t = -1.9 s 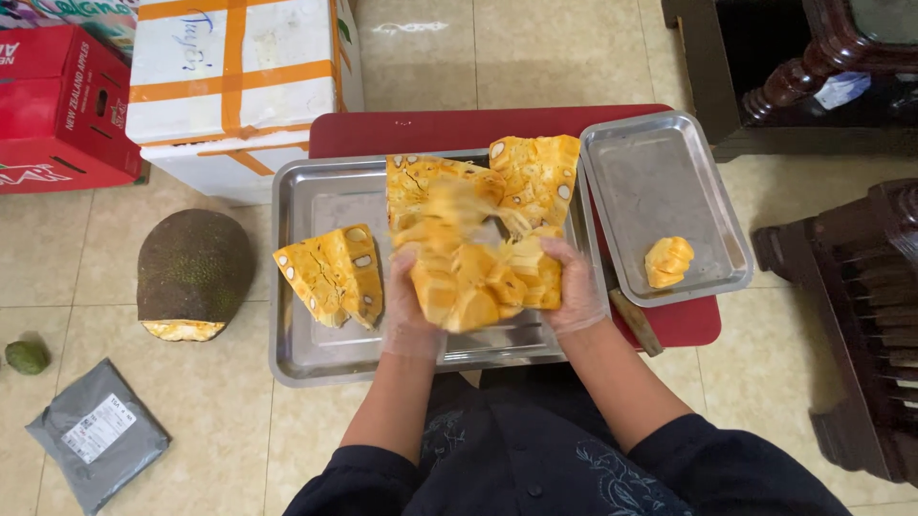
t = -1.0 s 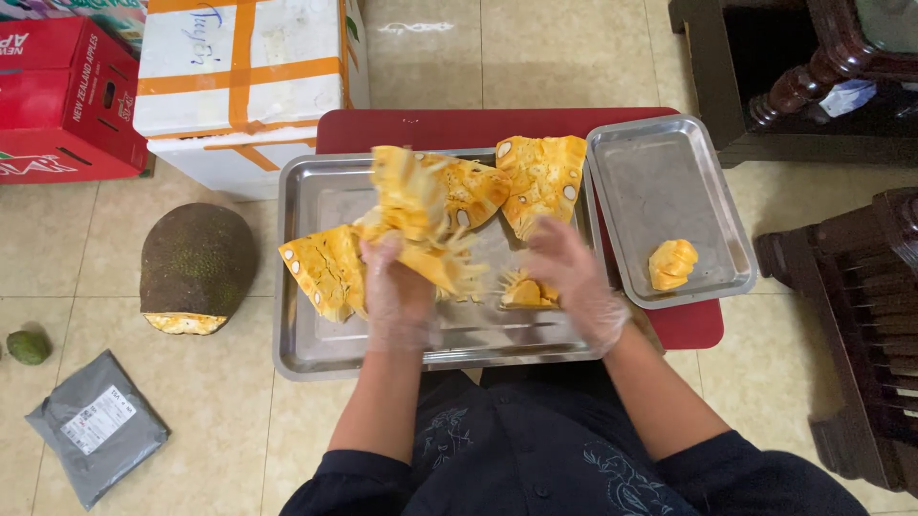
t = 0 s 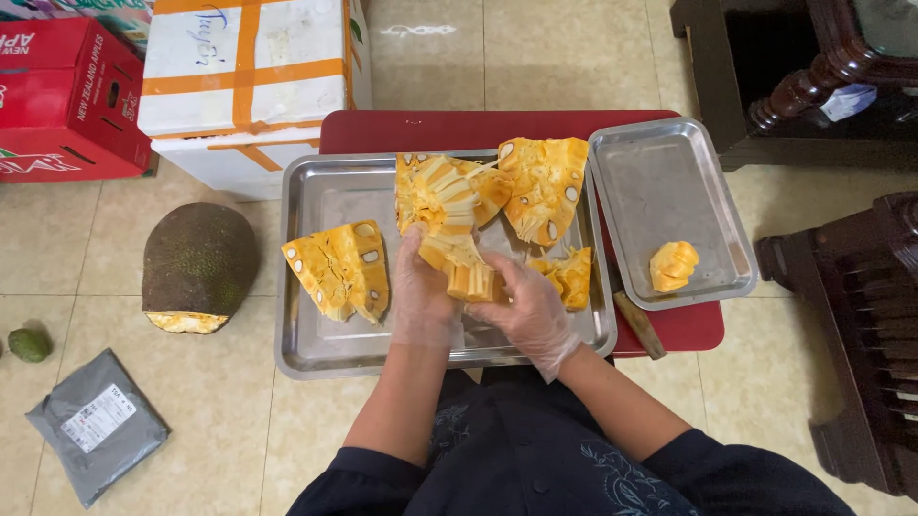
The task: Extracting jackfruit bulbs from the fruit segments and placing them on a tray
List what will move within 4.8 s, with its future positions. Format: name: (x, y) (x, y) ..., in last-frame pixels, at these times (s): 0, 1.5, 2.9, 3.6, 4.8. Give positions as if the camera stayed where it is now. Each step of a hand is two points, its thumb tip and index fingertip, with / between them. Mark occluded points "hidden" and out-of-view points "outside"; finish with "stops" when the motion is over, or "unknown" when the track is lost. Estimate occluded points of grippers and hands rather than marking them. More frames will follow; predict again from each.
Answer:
jackfruit piece with yellow bulb: (453, 232) (469, 229) (502, 271) (564, 264) (507, 274)
left hand: (417, 221)/(443, 212) (440, 234)/(459, 220) (483, 316)/(486, 256) (463, 298)/(461, 249) (509, 311)/(487, 258)
right hand: (462, 310)/(478, 252) (492, 296)/(481, 247) (512, 242)/(501, 238) (572, 255)/(579, 220) (510, 299)/(509, 243)

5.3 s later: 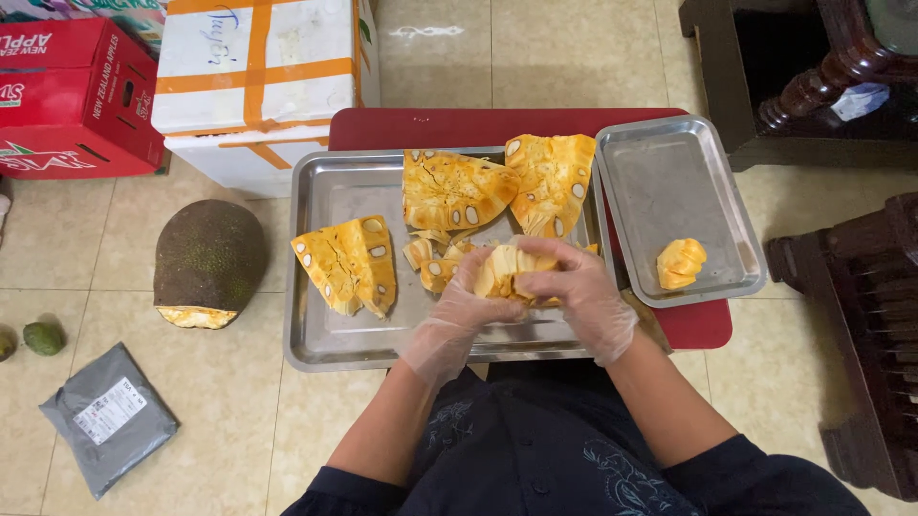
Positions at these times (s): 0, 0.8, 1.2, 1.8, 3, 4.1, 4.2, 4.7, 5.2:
jackfruit piece with yellow bulb: (512, 272) (466, 269) (500, 256) (460, 282) (487, 288) (490, 294) (490, 293) (488, 271) (485, 273)
pale fibrous jackfruit bulb: hidden hidden hidden (553, 254) (512, 238) stops
left hand: (528, 314)/(501, 253) (455, 265)/(457, 243) (495, 264)/(472, 243) (443, 259)/(491, 258) (468, 261)/(491, 268) (494, 267)/(499, 268) (492, 270)/(494, 269) (497, 273)/(475, 254) (459, 255)/(474, 254)
right hand: (519, 283)/(519, 241) (519, 257)/(550, 202) (482, 295)/(504, 223) (558, 245)/(532, 219) (506, 276)/(487, 256) (517, 279)/(502, 267) (520, 272)/(505, 258) (502, 299)/(506, 237) (514, 264)/(516, 255)

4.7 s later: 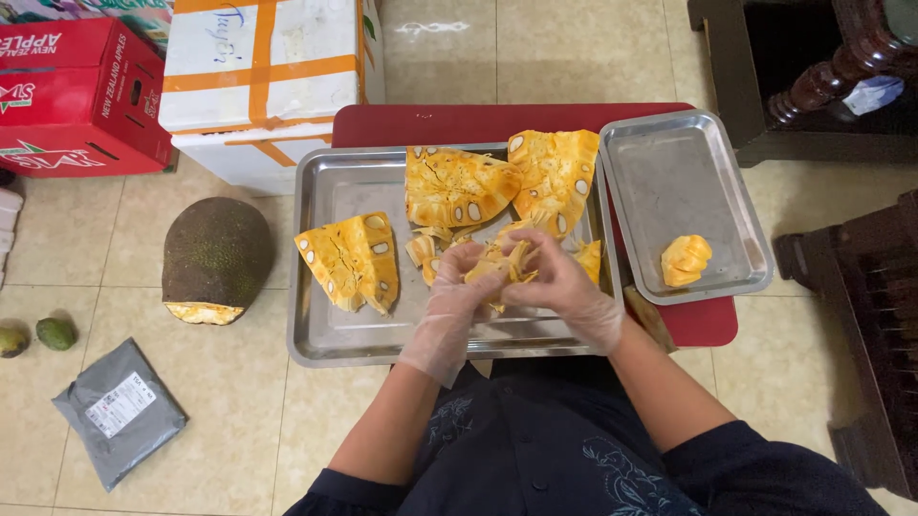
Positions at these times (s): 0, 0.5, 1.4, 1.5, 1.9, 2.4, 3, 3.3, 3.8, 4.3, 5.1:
left hand: (500, 270)/(479, 252) (462, 252)/(478, 251) (482, 259)/(474, 242) (483, 259)/(473, 241) (484, 264)/(475, 245) (498, 271)/(477, 244) (498, 276)/(483, 246) (489, 270)/(487, 231) (497, 282)/(482, 246) (487, 280)/(477, 247) (493, 283)/(484, 238)
right hand: (506, 296)/(510, 234) (518, 261)/(520, 252) (507, 277)/(506, 260) (507, 278)/(505, 261) (508, 276)/(508, 264) (512, 283)/(509, 267) (536, 268)/(527, 258) (530, 265)/(523, 253) (522, 258)/(516, 234) (510, 282)/(505, 258) (523, 264)/(519, 244)

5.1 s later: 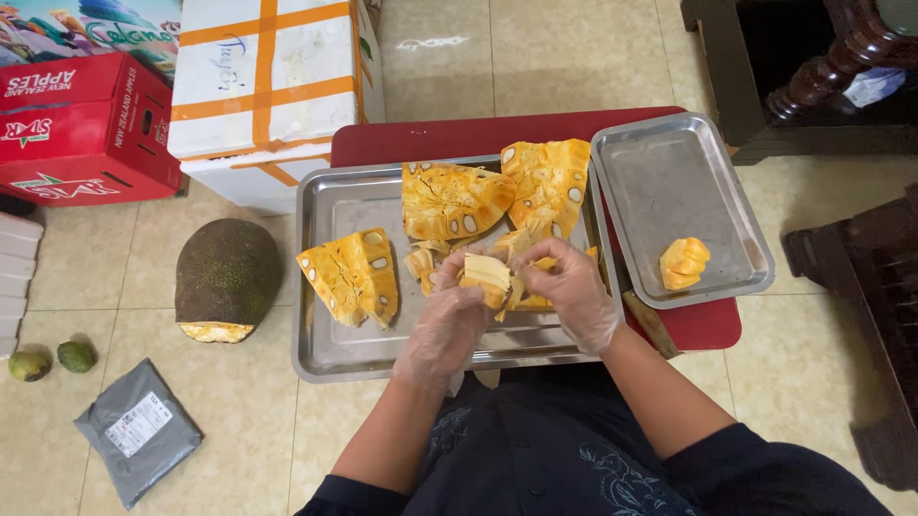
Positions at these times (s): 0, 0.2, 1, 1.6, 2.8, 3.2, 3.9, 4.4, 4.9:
left hand: (487, 294)/(478, 250) (500, 299)/(482, 252) (512, 301)/(493, 253) (504, 307)/(486, 254) (516, 301)/(475, 247) (508, 297)/(469, 246) (506, 307)/(484, 257) (490, 310)/(485, 248) (491, 315)/(489, 252)
right hand: (517, 274)/(512, 254) (517, 280)/(502, 262) (501, 288)/(509, 279) (533, 276)/(528, 269) (497, 300)/(505, 290) (510, 273)/(516, 250) (514, 293)/(503, 274) (511, 291)/(495, 268) (513, 295)/(493, 274)

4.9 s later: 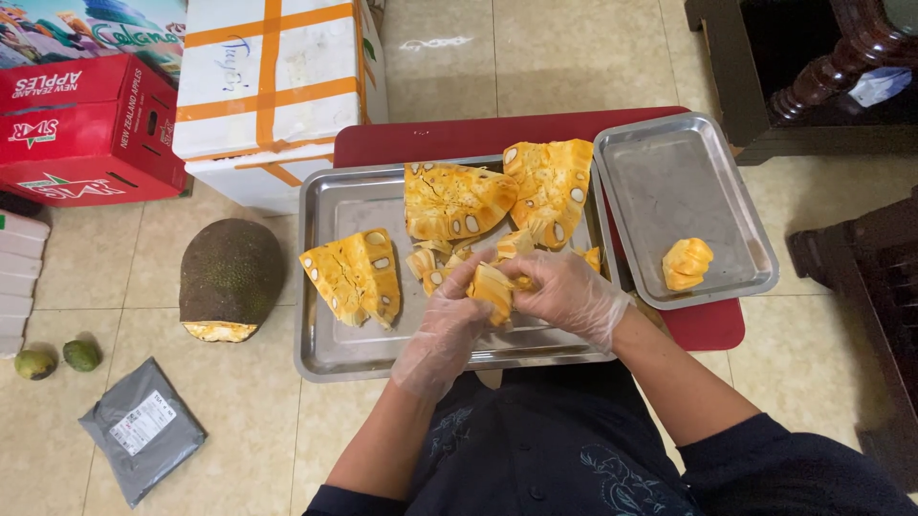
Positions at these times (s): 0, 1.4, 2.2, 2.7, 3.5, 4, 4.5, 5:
jackfruit piece with yellow bulb: (491, 291) (491, 286) (487, 282) (492, 280) (489, 275) (491, 271) (469, 279) (479, 293)
left hand: (493, 315)/(491, 252) (494, 310)/(490, 255) (475, 295)/(483, 249) (489, 305)/(484, 240) (481, 306)/(465, 234) (491, 300)/(454, 232) (457, 295)/(456, 236) (468, 314)/(457, 240)
right hand: (515, 294)/(495, 273) (521, 274)/(514, 260) (508, 269)/(506, 258) (509, 274)/(512, 268) (507, 275)/(505, 269) (518, 264)/(514, 258) (528, 251)/(529, 250) (497, 275)/(490, 260)

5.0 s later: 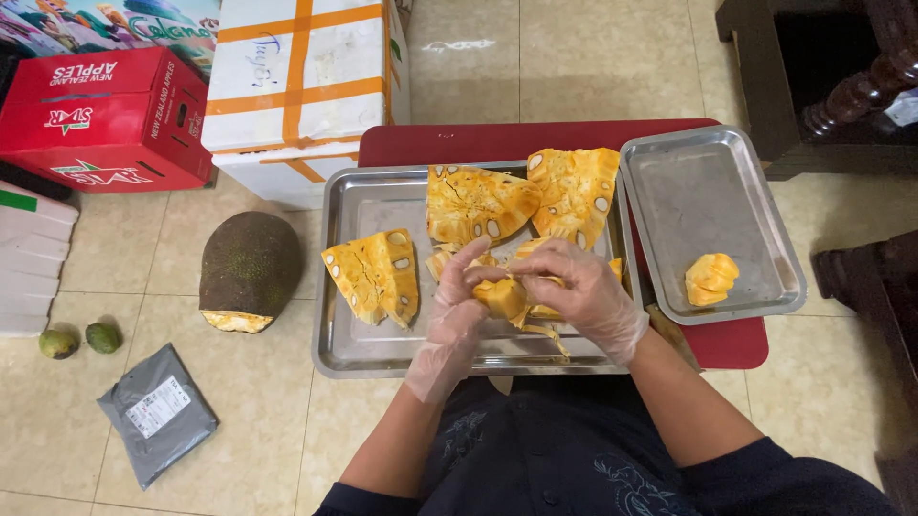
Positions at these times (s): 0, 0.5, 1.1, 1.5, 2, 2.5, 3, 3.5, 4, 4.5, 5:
jackfruit piece with yellow bulb: (499, 297) (500, 298) (502, 300) (499, 297) (466, 274) (428, 301) (444, 281) (488, 275) (576, 262) (720, 233) (665, 242)
left hand: (487, 317)/(479, 243) (486, 322)/(480, 243) (489, 324)/(489, 246) (481, 316)/(476, 241) (452, 289)/(449, 233) (423, 273)/(452, 249) (428, 264)/(452, 256) (446, 262)/(482, 252) (442, 262)/(489, 249) (451, 277)/(460, 271) (463, 310)/(470, 324)
right hand: (519, 279)/(512, 265) (519, 281)/(515, 272) (521, 286)/(519, 282) (533, 274)/(523, 267) (513, 284)/(516, 283) (510, 302)/(502, 258) (523, 291)/(508, 270) (477, 305)/(495, 287) (597, 258)/(576, 260) (702, 247)/(744, 244) (663, 254)/(689, 234)

